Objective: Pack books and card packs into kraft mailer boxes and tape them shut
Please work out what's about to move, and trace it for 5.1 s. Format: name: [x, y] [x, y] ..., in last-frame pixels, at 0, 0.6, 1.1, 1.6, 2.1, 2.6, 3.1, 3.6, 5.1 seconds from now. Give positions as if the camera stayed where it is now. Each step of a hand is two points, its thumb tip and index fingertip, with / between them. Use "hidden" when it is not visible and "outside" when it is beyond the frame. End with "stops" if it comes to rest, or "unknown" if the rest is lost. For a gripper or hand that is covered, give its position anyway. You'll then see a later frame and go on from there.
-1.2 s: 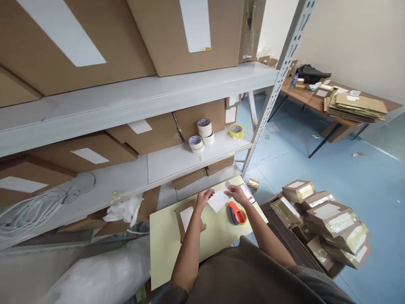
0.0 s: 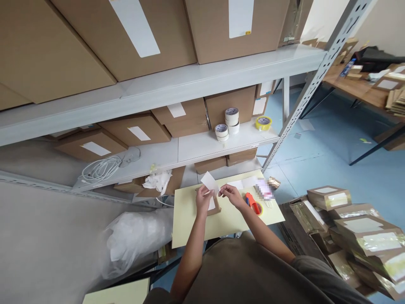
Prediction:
small kraft mailer box: [212, 204] [212, 204] [212, 204] [212, 204] [212, 204] [212, 204] [212, 204] [212, 204] [193, 203]
white shipping label: [209, 182] [217, 186] [198, 194] [151, 203] [137, 214] [163, 199] [200, 198] [209, 199] hidden
label backing paper: hidden hidden [202, 186] [177, 191] [159, 182] hidden hidden hidden hidden
left hand: [213, 189]/[208, 186] [213, 191]/[214, 191] [190, 194]/[192, 194] [145, 206]/[149, 205] [132, 216]/[138, 214] [166, 208]/[169, 207] [197, 205]/[197, 206] [208, 206]/[206, 206] [186, 207]/[185, 201]
right hand: [220, 190]/[220, 193] [217, 190]/[219, 194] [204, 194]/[209, 196] [177, 192]/[182, 189] [158, 181]/[164, 178] [168, 204]/[172, 207] [203, 205]/[207, 206] [217, 205]/[218, 205] [200, 205]/[204, 202]

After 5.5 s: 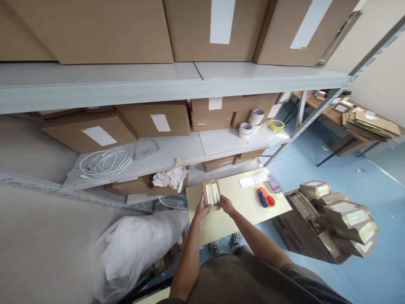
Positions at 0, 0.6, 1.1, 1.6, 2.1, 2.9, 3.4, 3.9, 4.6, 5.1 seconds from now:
small kraft mailer box: [211, 193] [261, 182] [321, 190] [333, 184] [330, 183] [334, 191] stops
orange and blue tape dispenser: [265, 198] [265, 198] [265, 198] [265, 198] [265, 198] [265, 198] [265, 198] [267, 194] [268, 187] [268, 180]
left hand: [213, 204]/[204, 192] [263, 193]/[257, 177] [329, 196]/[320, 181] [346, 185]/[340, 173] [337, 179]/[332, 171] [276, 173]/[273, 165] [248, 185]/[244, 180] [258, 204]/[254, 198] [259, 212]/[254, 208] [252, 185]/[247, 179]
right hand: [217, 201]/[218, 201] [269, 196]/[271, 190] [334, 202]/[334, 197] [348, 192]/[347, 190] [350, 189]/[349, 187] [284, 173]/[282, 167] [264, 186]/[261, 179] [267, 199]/[265, 197] unknown

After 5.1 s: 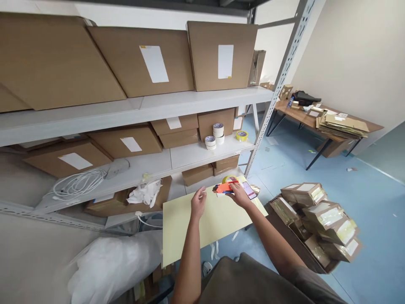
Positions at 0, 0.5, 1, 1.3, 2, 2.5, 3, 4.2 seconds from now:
orange and blue tape dispenser: [226, 187] [206, 191] [198, 192] [203, 187] [213, 167] [199, 151] [198, 151] [187, 174]
left hand: [207, 192]/[206, 187] [197, 192]/[201, 192] [186, 191]/[194, 190] [192, 183]/[196, 182] [194, 174]/[177, 165] [188, 182]/[179, 174] [186, 188]/[181, 183] outside
right hand: [225, 193]/[228, 191] [211, 197]/[212, 190] [205, 199]/[206, 190] [209, 192]/[209, 184] [214, 172]/[214, 167] [200, 157]/[199, 154] [196, 158]/[194, 151] outside

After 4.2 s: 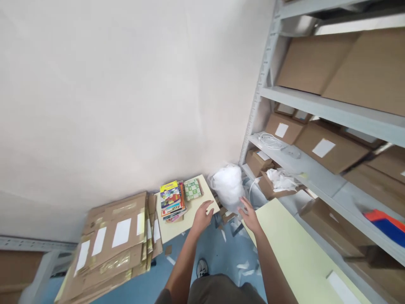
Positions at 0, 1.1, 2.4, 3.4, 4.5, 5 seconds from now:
yellow and purple children's book: [170, 198] [170, 198] [165, 200] [192, 197] [305, 238] [312, 232]
left hand: [213, 209]/[215, 202] [160, 203]/[158, 198] [161, 206]/[159, 203] unknown
right hand: [238, 207]/[238, 198] [179, 189]/[178, 183] [172, 211]/[171, 202] [197, 200]/[200, 196] [316, 254]/[319, 254] [322, 247]/[324, 247]

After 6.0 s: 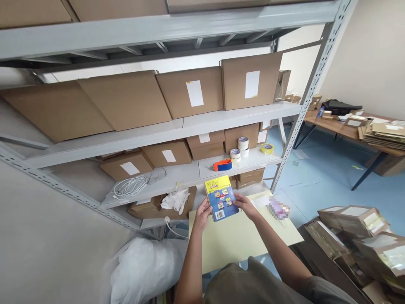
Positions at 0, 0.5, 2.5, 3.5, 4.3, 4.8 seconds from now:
orange and blue tape dispenser: [223, 165] [223, 165] [223, 165] [223, 165] [221, 166] [219, 184]
yellow and purple children's book: [221, 198] [225, 195] [224, 222] [198, 222] stops
left hand: [213, 206]/[212, 195] [225, 202]/[222, 194] [223, 228]/[219, 227] [206, 212]/[206, 206] [215, 200]/[214, 194] [203, 213]/[204, 209]
right hand: [232, 202]/[231, 195] [228, 206]/[229, 199] [229, 225]/[229, 226] [220, 206]/[220, 202] [224, 169]/[221, 164] [220, 191]/[218, 187]

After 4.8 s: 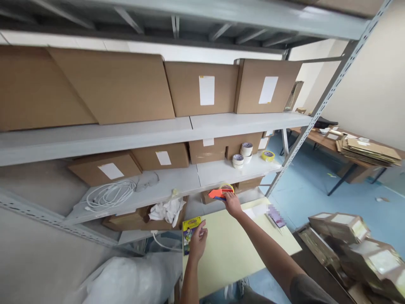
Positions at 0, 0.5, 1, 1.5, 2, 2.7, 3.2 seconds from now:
orange and blue tape dispenser: [221, 193] [249, 227] [268, 238] [271, 238] stops
white foam wrap sheet: hidden hidden hidden hidden hidden outside [122, 295]
left hand: [207, 228]/[206, 222] [216, 242]/[213, 235] [238, 251]/[232, 245] [219, 269]/[213, 262] outside outside [109, 286]/[110, 280]
right hand: [224, 200]/[221, 197] [254, 234]/[249, 228] [270, 242]/[270, 238] [246, 238]/[242, 229] [178, 275]/[173, 264] [124, 303]/[123, 291] [132, 295]/[129, 286]

